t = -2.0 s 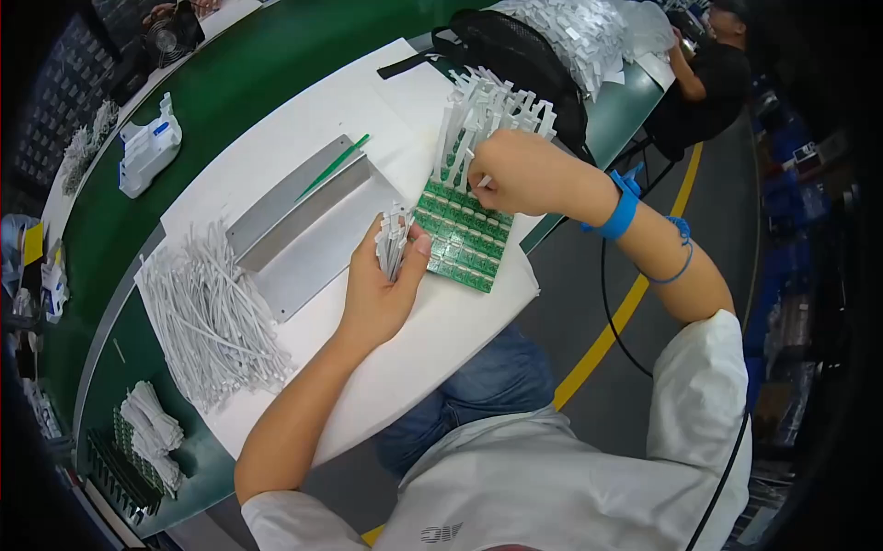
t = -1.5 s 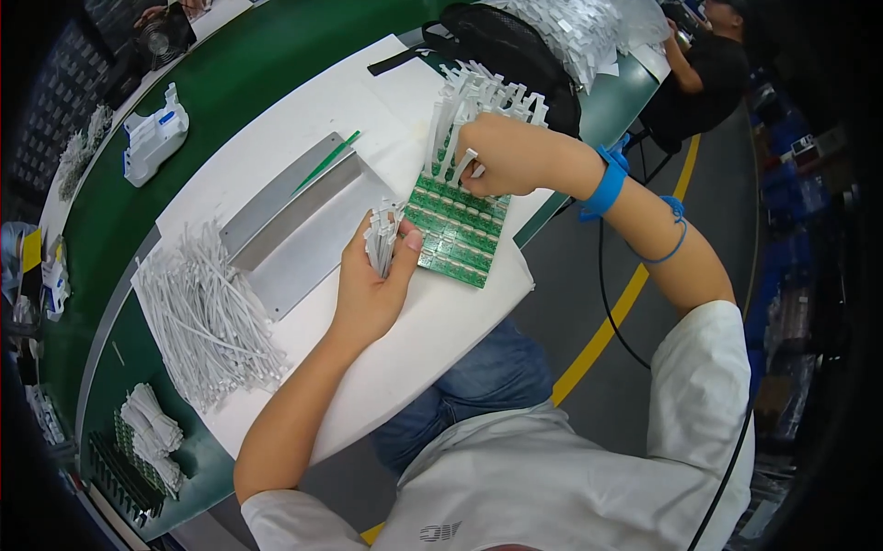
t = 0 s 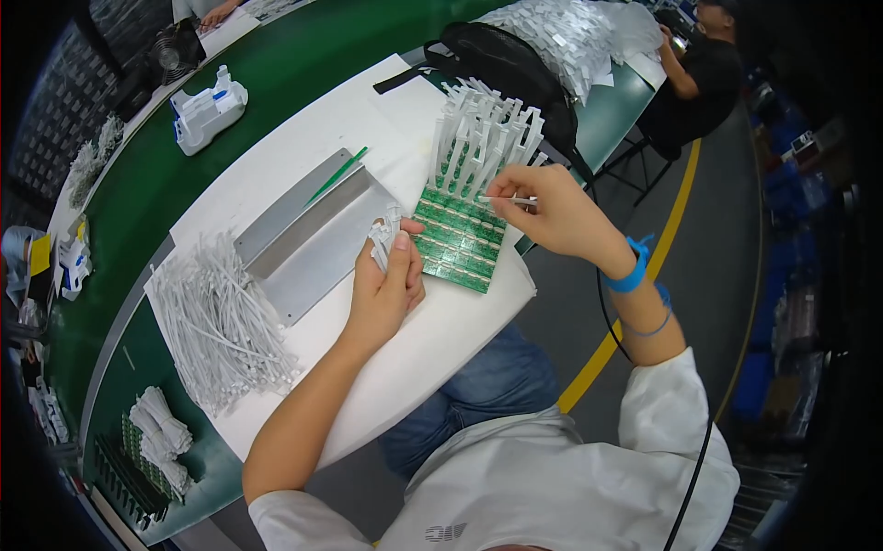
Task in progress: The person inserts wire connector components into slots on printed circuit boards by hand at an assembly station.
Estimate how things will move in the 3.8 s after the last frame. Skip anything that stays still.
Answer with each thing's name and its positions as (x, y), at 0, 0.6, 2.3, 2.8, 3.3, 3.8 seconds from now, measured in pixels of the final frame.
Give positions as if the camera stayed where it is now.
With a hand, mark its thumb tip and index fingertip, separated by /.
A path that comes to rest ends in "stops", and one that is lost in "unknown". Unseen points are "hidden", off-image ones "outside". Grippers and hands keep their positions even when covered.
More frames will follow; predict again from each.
bundle of white connector wires: (385, 237) (384, 229) (391, 236) (402, 236) (429, 260) (440, 257)
white connector wire: (510, 200) (488, 179) (493, 182) (506, 188) hidden hidden
white connector wire: hidden hidden hidden hidden (457, 241) (525, 220)
left hand: (402, 234)/(421, 228) (402, 225)/(418, 222) (411, 231)/(424, 229) (424, 235)/(435, 227) (455, 255)/(455, 262) (471, 260)/(476, 253)
right hand: (497, 204)/(497, 199) (488, 196)/(488, 190) (490, 196)/(488, 192) (505, 204)/(505, 195) (467, 248)/(474, 227) (556, 195)/(541, 181)

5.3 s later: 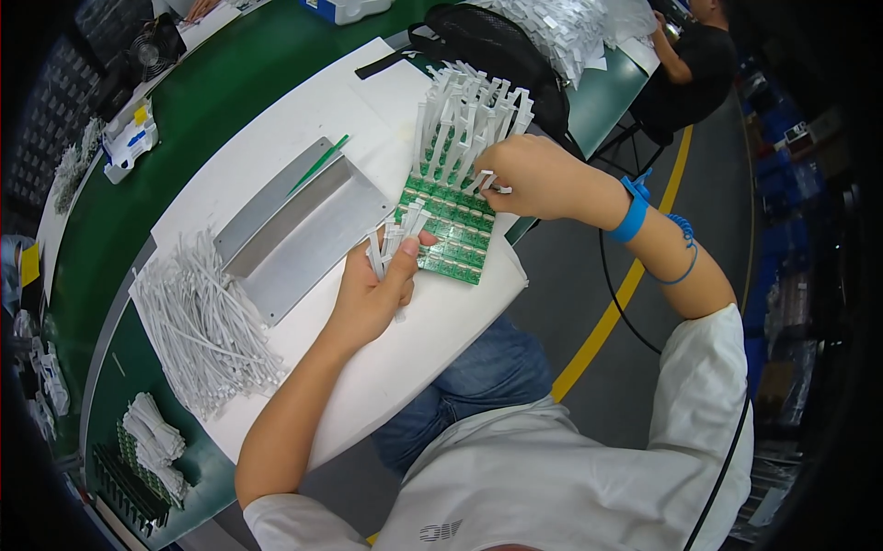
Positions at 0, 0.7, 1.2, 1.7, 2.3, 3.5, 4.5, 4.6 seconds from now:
bundle of white connector wires: hidden (401, 241) (407, 239) (413, 240) (420, 261) (401, 242) stops
white connector wire: (487, 180) (497, 183) (505, 176) (511, 184) hidden hidden hidden hidden
white connector wire: hidden hidden hidden hidden (451, 235) (512, 176) (500, 184) (500, 183)
right hand: (496, 193)/(496, 183) (502, 193)/(497, 187) (504, 189)/(507, 180) (512, 192)/(514, 185) (455, 250)/(457, 244) (531, 197)/(535, 194) (514, 203)/(507, 187) (515, 201)/(506, 185)

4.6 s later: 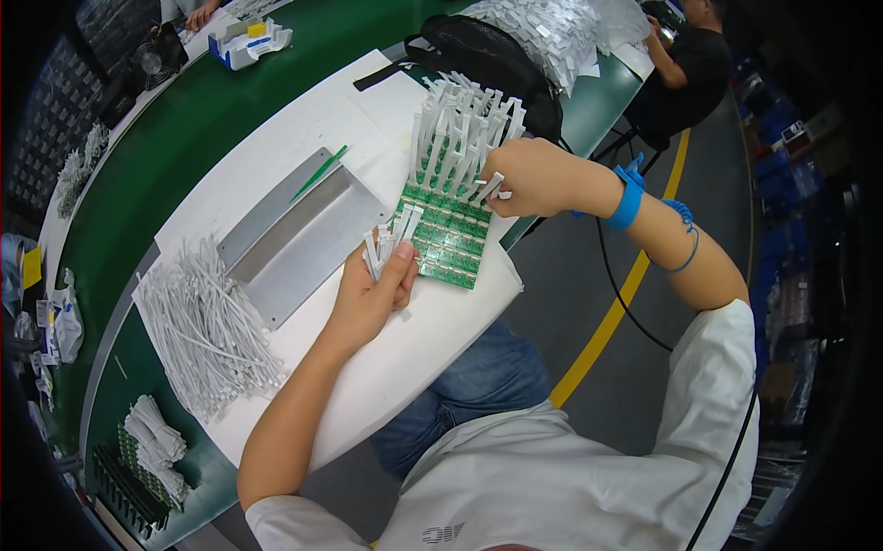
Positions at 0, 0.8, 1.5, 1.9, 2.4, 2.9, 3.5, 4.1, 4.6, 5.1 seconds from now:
bundle of white connector wires: (388, 244) (398, 231) (413, 220) (402, 226) (381, 251) (278, 276) (268, 273) (281, 252) stops
white connector wire: (488, 187) (497, 176) (497, 171) (495, 176) (500, 168) (500, 168) hidden hidden hidden hidden
white connector wire: hidden hidden hidden hidden (419, 224) (330, 203) (345, 206) (355, 188) stops
left hand: (407, 243)/(412, 258) (417, 231)/(422, 246) (432, 221)/(438, 236) (423, 227)/(430, 239) (410, 243)/(422, 247) (295, 256)/(315, 260) (280, 256)/(301, 262) (297, 236)/(311, 242) stops
right hand: (499, 203)/(492, 188) (503, 190)/(494, 173) (511, 184)/(505, 166) (510, 187)/(501, 173) (425, 230)/(429, 218) (337, 199)/(338, 208) (344, 218)/(348, 211) (353, 206)/(355, 197) stops

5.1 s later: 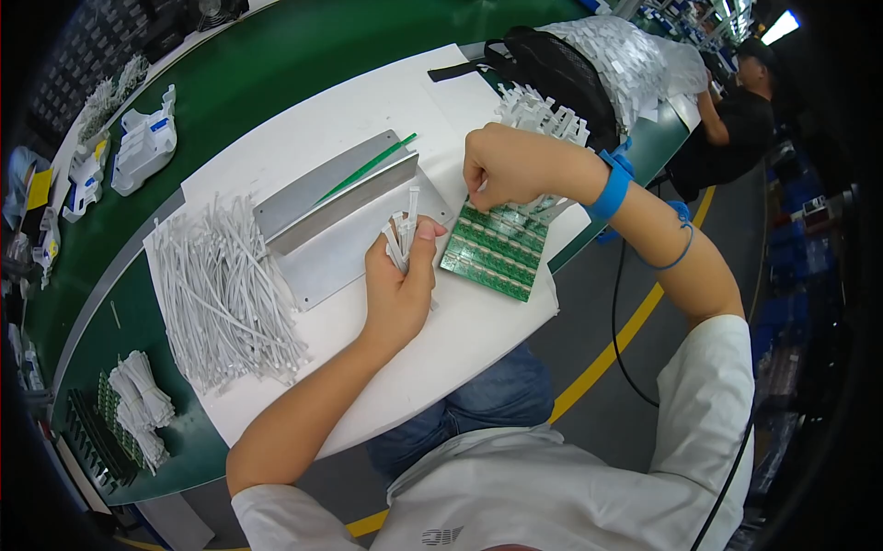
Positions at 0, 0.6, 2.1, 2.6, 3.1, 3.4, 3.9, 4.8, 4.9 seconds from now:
bundle of white connector wires: (402, 240) (414, 245) (424, 242) (427, 244) (430, 260) (430, 263) (443, 270) (436, 252) (439, 248)
white connector wire: hidden (432, 223) (512, 195) (505, 202) (497, 216) hidden hidden hidden hidden
white connector wire: hidden hidden hidden hidden hidden (459, 255) (541, 250) (532, 212) (533, 211)
left hand: (430, 226)/(438, 235) (432, 235)/(456, 250) (454, 229)/(463, 244) (454, 231)/(468, 247) (455, 253)/(477, 266) (450, 270)/(470, 275) (462, 271)/(494, 276) (457, 257)/(486, 262) (459, 252)/(488, 258)
right hand: (481, 203)/(483, 197) (452, 214)/(444, 205) (515, 211)/(512, 201) (514, 208)/(510, 203) (513, 220)/(517, 214) (486, 267)/(491, 241) (554, 230)/(547, 218) (536, 230)/(535, 219) (538, 227)/(535, 217)

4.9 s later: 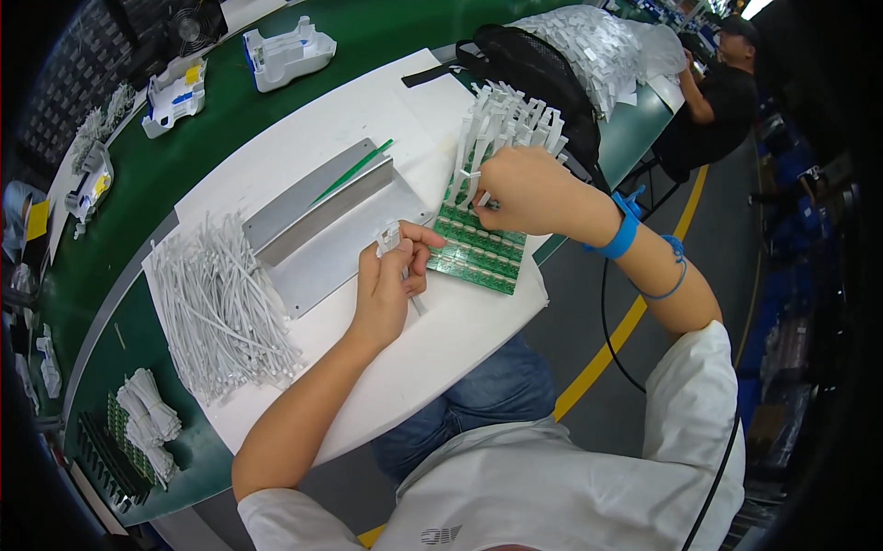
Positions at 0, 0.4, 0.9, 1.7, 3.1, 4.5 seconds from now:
bundle of white connector wires: (388, 241) (393, 236) (397, 229) (400, 220) (456, 276) (424, 240)
white connector wire: hidden hidden hidden hidden (466, 253) (533, 209)
left hand: (407, 243)/(437, 247) (412, 238)/(441, 243) (415, 231)/(445, 236) (417, 221)/(444, 228) (477, 309)/(491, 253) (434, 222)/(449, 261)
right hand: (490, 214)/(488, 205) (491, 207)/(488, 199) (493, 200)/(491, 195) (489, 194)/(488, 186) (479, 264)/(483, 251) (533, 214)/(533, 210)

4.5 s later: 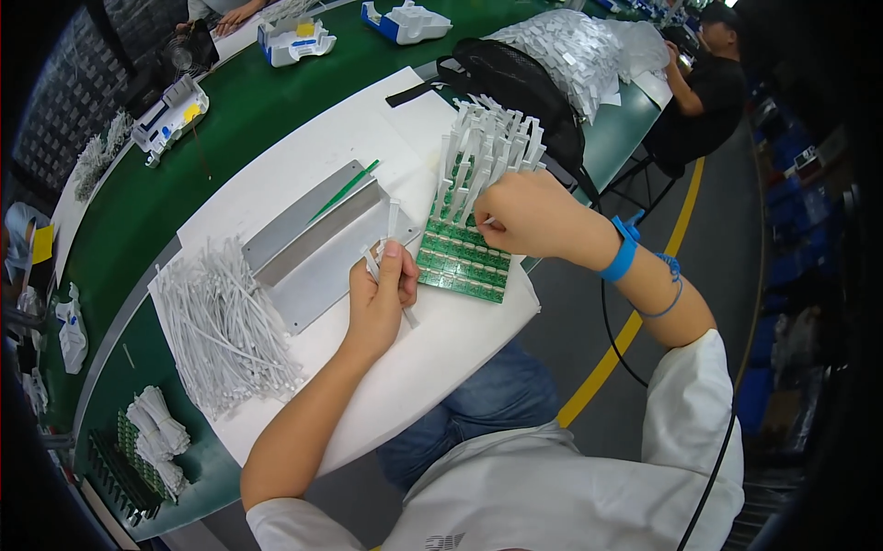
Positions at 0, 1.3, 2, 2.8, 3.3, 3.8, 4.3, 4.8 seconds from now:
bundle of white connector wires: (384, 256) (389, 253) (400, 277) (401, 279) (404, 269) (407, 264) (409, 259) (415, 254)
white connector wire: hidden hidden (434, 249) (510, 237) (498, 219) (499, 215) (501, 207) (503, 206)
left hand: (390, 239)/(409, 273) (401, 236)/(417, 269) (424, 260)/(439, 286) (434, 264)/(444, 277) (438, 257)/(444, 269) unknown
right hand: (490, 225)/(490, 222) (482, 217)/(478, 214) (440, 260)/(430, 234) (504, 247)/(506, 240) (504, 228)/(501, 222) (502, 225)/(500, 220) (505, 221)/(501, 215) (509, 221)/(503, 214)

